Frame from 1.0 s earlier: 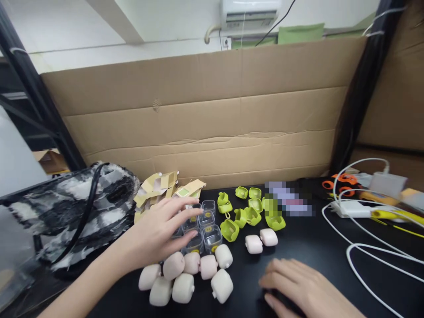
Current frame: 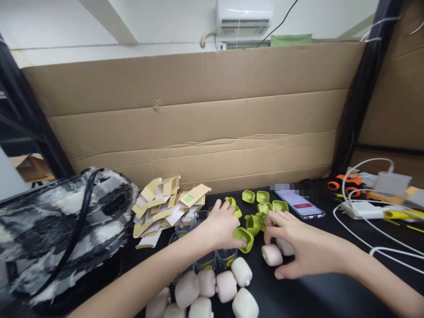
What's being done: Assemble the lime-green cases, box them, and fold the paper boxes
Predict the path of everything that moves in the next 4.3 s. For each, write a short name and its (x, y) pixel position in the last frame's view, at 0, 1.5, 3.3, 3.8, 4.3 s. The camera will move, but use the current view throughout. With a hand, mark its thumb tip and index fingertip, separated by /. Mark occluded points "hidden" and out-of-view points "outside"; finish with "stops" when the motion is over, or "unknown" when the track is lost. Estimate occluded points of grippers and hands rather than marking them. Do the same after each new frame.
lime-green case cap with loop: (244, 239) (198, 225) (235, 316) outside outside
pale pink roller: (272, 254) (267, 260) (240, 308) (246, 312) outside
left hand: (246, 242)/(236, 235) (206, 218)/(201, 221) (227, 293)/(253, 291) (226, 299)/(242, 298) (226, 309)/(229, 305)
right hand: (281, 271)/(271, 250) (258, 269)/(250, 255) outside/(220, 287) outside/(225, 295) outside/(221, 304)

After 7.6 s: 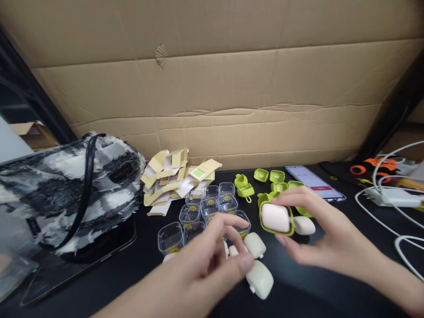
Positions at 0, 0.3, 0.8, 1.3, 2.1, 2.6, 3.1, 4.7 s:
lime-green case cap with loop: (278, 218) (275, 217) (264, 220) stops
pale pink roller: (274, 217) (264, 216) (258, 227) stops
lime-green case cap with loop: (264, 200) (264, 200) (264, 200) (264, 200) (283, 199) (274, 257) (284, 270) (250, 249)
pale pink roller: (234, 252) (234, 252) (242, 259) (242, 258) (250, 242) (250, 249) (257, 262) (258, 278)
left hand: (249, 253)/(248, 230) (243, 255)/(237, 254) (239, 267)/(249, 256) (240, 264)/(246, 255) (249, 252)/(247, 215) (254, 259)/(240, 236) (265, 278)/(249, 253) (262, 273)/(259, 244)
right hand: (283, 230)/(276, 211) (270, 226)/(272, 219) (295, 202)/(286, 204) (277, 208)/(266, 192) (276, 204)/(273, 184) (262, 265)/(256, 234) (263, 284)/(251, 239) (278, 292)/(275, 280)

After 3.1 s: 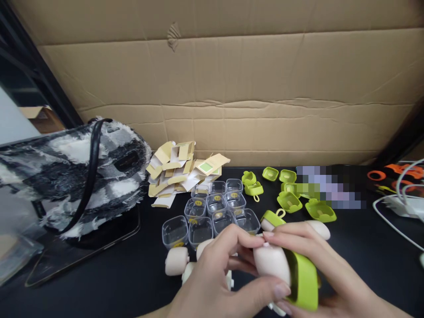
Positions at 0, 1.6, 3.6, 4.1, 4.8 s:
lime-green case cap with loop: (303, 280) (264, 252) (265, 282) (267, 282) (259, 257)
pale pink roller: (272, 268) (282, 293) (275, 315) outside (267, 283)
left hand: (281, 287)/(263, 257) (289, 287)/(275, 248) unknown
right hand: (275, 290)/(266, 242) (297, 305)/(297, 291) outside/(268, 299) outside/(266, 294) (283, 291)/(281, 270)

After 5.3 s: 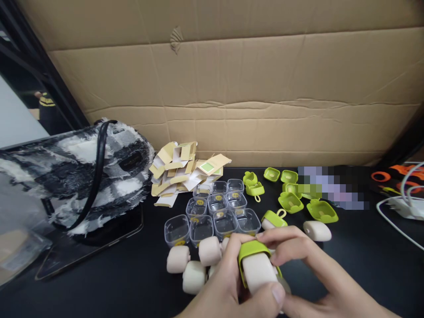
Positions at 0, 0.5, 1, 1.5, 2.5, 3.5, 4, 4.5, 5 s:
lime-green case cap with loop: (254, 252) (255, 255) (264, 266) (264, 267) (264, 268) (263, 265) (264, 267) (274, 255) (276, 193)
pale pink roller: (260, 274) (260, 278) (267, 295) (268, 295) (267, 295) (266, 291) (267, 294) (287, 278) (263, 192)
left hand: (289, 289)/(271, 257) (292, 298)/(271, 260) (283, 310)/(266, 254) (281, 310)/(268, 254) (280, 309)/(267, 255) (271, 305)/(266, 251) (273, 304)/(267, 255) unknown
right hand: (271, 281)/(276, 272) (269, 292)/(275, 275) (279, 288)/(280, 292) (275, 291)/(280, 305) (280, 298)/outside (278, 284)/outside (283, 294)/outside (279, 278)/(285, 247) (263, 194)/(263, 185)

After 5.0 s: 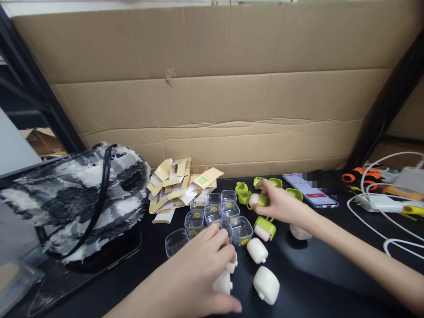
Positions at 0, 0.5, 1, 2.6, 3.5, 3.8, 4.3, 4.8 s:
lime-green case cap with loop: (263, 201) (254, 209) stops
lime-green case cap with loop: (242, 189) (242, 189) (240, 174) hidden (277, 273) (278, 277) (285, 269) (279, 271)
cream-white roller: (223, 284) (226, 291) (248, 291) (238, 238) (257, 264) (260, 271) (274, 264) (265, 272)
left hand: (232, 310)/(229, 273) (219, 295)/(229, 272) (250, 279)/(244, 277) (238, 236)/(237, 225) (260, 263)/(250, 259) (265, 275)/(252, 265) (262, 275)/(256, 250) (265, 274)/(273, 259)
right hand: (254, 202)/(254, 194) (247, 188)/(247, 184) (240, 177)/(240, 174) unknown

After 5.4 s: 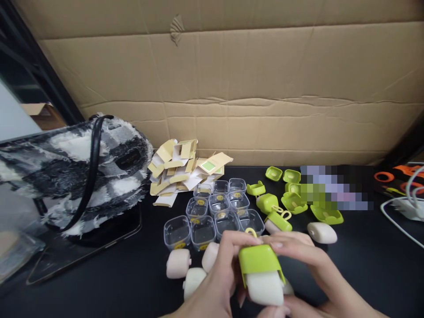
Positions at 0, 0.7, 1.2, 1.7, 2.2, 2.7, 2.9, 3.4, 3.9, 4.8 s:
lime-green case cap with loop: (260, 261) (263, 274) (262, 274) (263, 273) (260, 271) (265, 281) (265, 279) (268, 285) (263, 285) (259, 275)
cream-white roller: (266, 288) (269, 305) (268, 304) (267, 303) (264, 301) (264, 307) (264, 306) (272, 312) (275, 314) (268, 304)
left hand: (287, 316)/(263, 249) outside/(266, 254) outside/(264, 256) outside/(266, 261) outside/(261, 243) outside/(265, 260) outside/(267, 264) (267, 309)/(267, 261) outside/(260, 261) outside/(260, 260)
right hand: (275, 294)/(270, 250) (284, 294)/(280, 269) (283, 292)/(284, 272) (287, 292)/(288, 282) (281, 300)/(278, 266) (278, 308)/(276, 281) (279, 306)/(277, 280) (286, 293)/(274, 279) (282, 296)/(270, 279) (288, 291)/(271, 270)

